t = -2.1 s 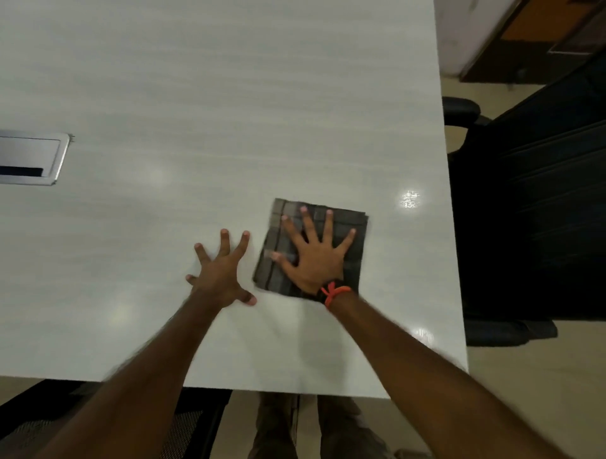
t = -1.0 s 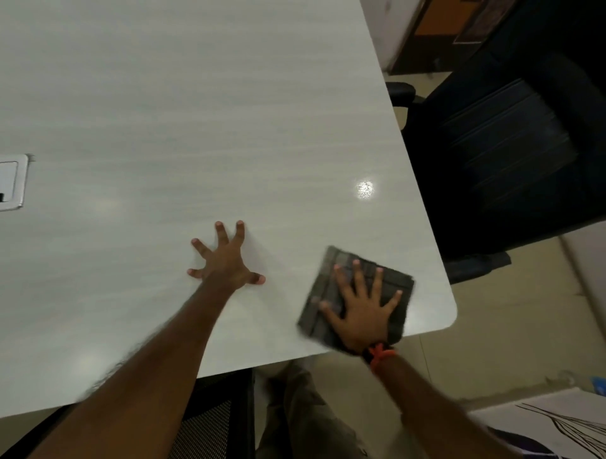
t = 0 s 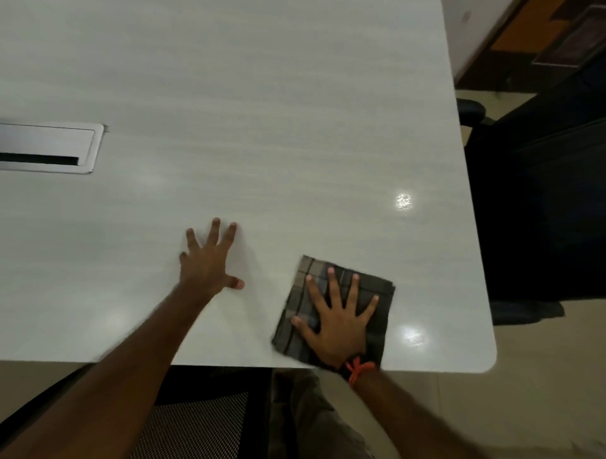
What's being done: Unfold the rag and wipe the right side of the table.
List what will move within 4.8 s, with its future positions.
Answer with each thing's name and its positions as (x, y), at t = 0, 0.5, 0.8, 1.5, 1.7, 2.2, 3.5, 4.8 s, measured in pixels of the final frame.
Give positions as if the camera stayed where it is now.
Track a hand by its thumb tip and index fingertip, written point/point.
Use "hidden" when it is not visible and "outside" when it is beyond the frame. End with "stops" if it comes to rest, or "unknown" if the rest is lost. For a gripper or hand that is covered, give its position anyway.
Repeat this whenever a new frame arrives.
dark grey plaid rag: (335, 315) (327, 272) (323, 192) (336, 244) (386, 214) (422, 202) (348, 231) (332, 311)
left hand: (243, 287)/(231, 224) (244, 286)/(245, 213) (244, 284)/(245, 211) (244, 284)/(245, 210) (244, 284)/(246, 210) (244, 288)/(246, 211) (198, 289)/(190, 234) (196, 281)/(183, 240)
right hand: (294, 317)/(314, 276) (289, 284)/(297, 243) (285, 196)/(302, 167) (299, 247)/(317, 215) (351, 192)/(379, 180) (390, 173)/(418, 173) (313, 205)/(344, 200) (300, 297)/(333, 275)

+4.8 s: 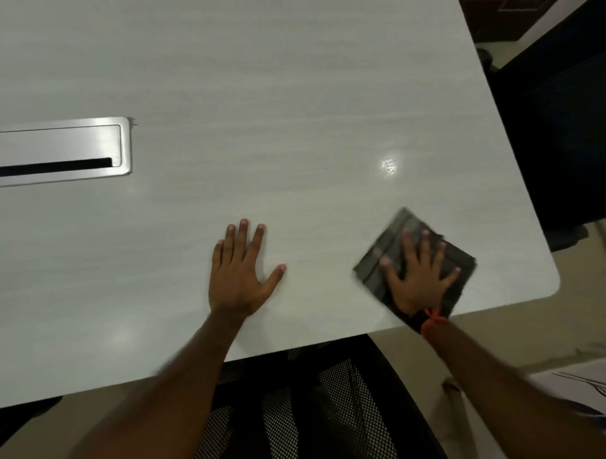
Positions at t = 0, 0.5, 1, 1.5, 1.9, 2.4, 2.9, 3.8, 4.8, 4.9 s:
dark grey plaid rag: (416, 268) (324, 288) (311, 248) (307, 193) (274, 174) (270, 169) (314, 163) (343, 285) (256, 232) (291, 211)
left hand: (280, 265)/(257, 226) (225, 246)/(189, 213) (226, 245)/(189, 210) (223, 242)/(190, 209) (219, 240)/(188, 209) (214, 239)/(189, 210) (213, 239)/(189, 211) (154, 251)/(126, 224) (89, 258)/(74, 226) (88, 257)/(74, 226)
right hand: (382, 261)/(404, 235) (290, 277)/(321, 250) (272, 249)/(295, 215) (272, 194)/(289, 161) (237, 181)/(252, 147) (232, 171)/(251, 139) (279, 162)/(300, 137) (309, 270)/(341, 252) (221, 233)/(245, 201) (255, 192)/(291, 179)

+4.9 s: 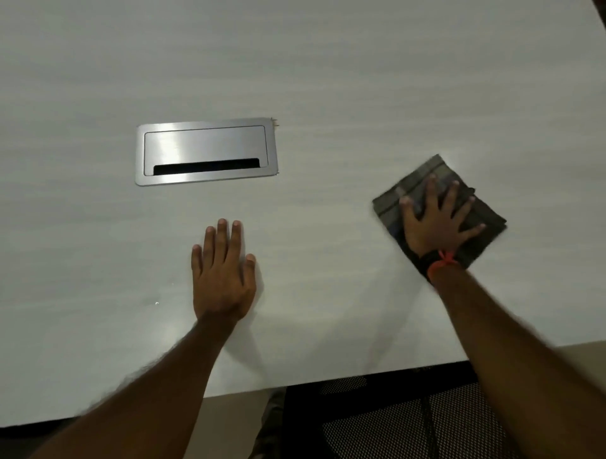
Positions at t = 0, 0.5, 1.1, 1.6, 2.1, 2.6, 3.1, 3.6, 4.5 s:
dark grey plaid rag: (438, 216) (346, 176) (317, 181) (347, 232) (345, 252) (393, 311) (305, 328) (236, 323) (191, 324)
left hand: (247, 256)/(232, 225) (248, 256)/(231, 224) (248, 256)/(234, 224) (248, 255)/(233, 225) (246, 255)/(233, 224) (229, 279)/(217, 247) (103, 320)/(77, 284) (100, 321)/(70, 284) (86, 317)/(72, 282)
right hand: (404, 196)/(431, 183) (306, 171)/(329, 144) (278, 183)/(298, 152) (310, 231)/(332, 199) (310, 258)/(323, 219) (355, 307)/(383, 274) (268, 332)/(291, 288) (198, 327)/(220, 282) (154, 347)/(156, 297)

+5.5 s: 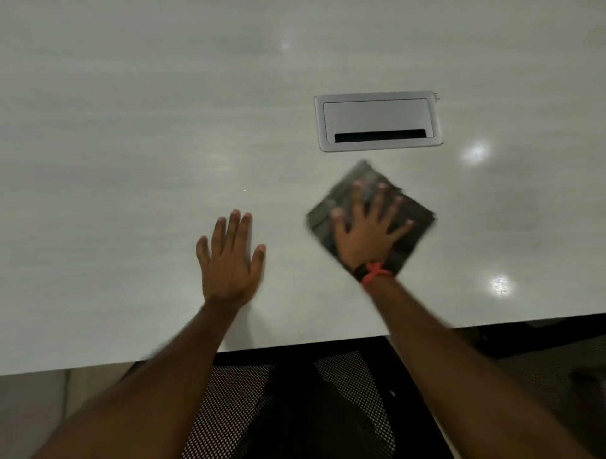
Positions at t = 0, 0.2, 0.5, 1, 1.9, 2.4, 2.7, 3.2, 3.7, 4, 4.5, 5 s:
dark grey plaid rag: (369, 221) (337, 222) (385, 189) (425, 182) (343, 208) (323, 245) (300, 178) (301, 165) (315, 150) (236, 167) (295, 211) (338, 240)
left hand: (257, 247)/(242, 220) (258, 247)/(243, 217) (258, 247)/(243, 217) (258, 247)/(243, 216) (259, 246)/(242, 217) (250, 243)/(242, 216) (245, 243)/(225, 217) (210, 232)/(185, 206) (197, 229)/(169, 204) stops
right hand: (339, 212)/(362, 190) (308, 225)/(317, 192) (357, 176)/(379, 160) (398, 165)/(424, 152) (314, 211)/(322, 178) (289, 247)/(301, 213) (267, 179)/(283, 147) (268, 161)/(287, 132) (284, 142)/(308, 119) (203, 169)/(217, 136) (263, 212)/(281, 179) (306, 239)/(327, 206)

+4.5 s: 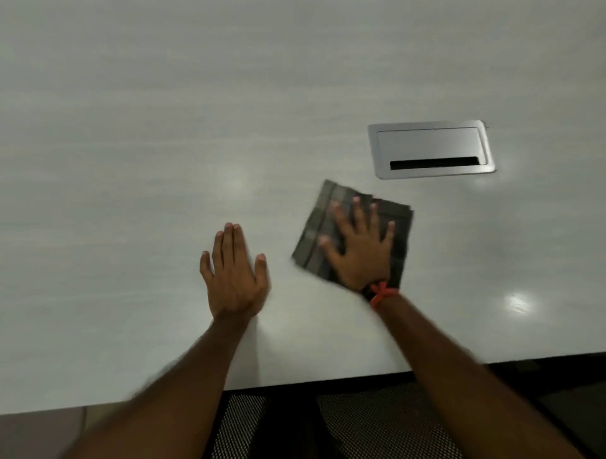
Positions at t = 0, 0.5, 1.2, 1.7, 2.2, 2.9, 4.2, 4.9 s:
dark grey plaid rag: (355, 238) (398, 267) (400, 308) (343, 320) (246, 256) (212, 316) (310, 198) (269, 197)
left hand: (257, 258)/(231, 230) (257, 257)/(232, 229) (257, 258)/(234, 230) (226, 270)/(214, 245) (143, 280)/(119, 250) (143, 281)/(115, 249) (135, 278)/(115, 249) (136, 279)/(115, 248)
right hand: (323, 239)/(338, 206) (366, 266)/(384, 232) (367, 288)/(400, 272) (304, 311)/(333, 282) (210, 254)/(234, 223) (176, 322)/(199, 278) (276, 186)/(309, 169) (232, 184)/(266, 170)

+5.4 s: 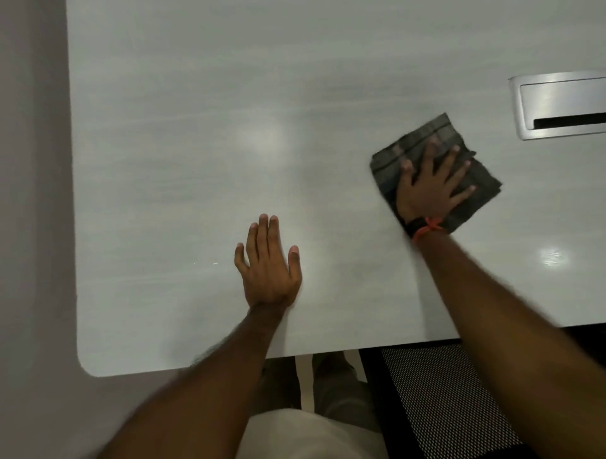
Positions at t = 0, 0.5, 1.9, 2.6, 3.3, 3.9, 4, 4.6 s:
dark grey plaid rag: (435, 177) (409, 230) (272, 307) (268, 224) (264, 231) (211, 183) (271, 161) (274, 174)
left hand: (289, 248)/(268, 222) (222, 270)/(209, 241) (196, 259)/(187, 233) (192, 257)/(179, 232) (193, 257)/(180, 231) (155, 273)/(126, 245) stops
right hand: (405, 163)/(431, 147) (381, 212)/(411, 196) (239, 316)/(250, 274) (233, 223)/(254, 190) (234, 227)/(251, 196) (187, 188)/(191, 156) (242, 160)/(259, 133) (241, 164)/(269, 142)

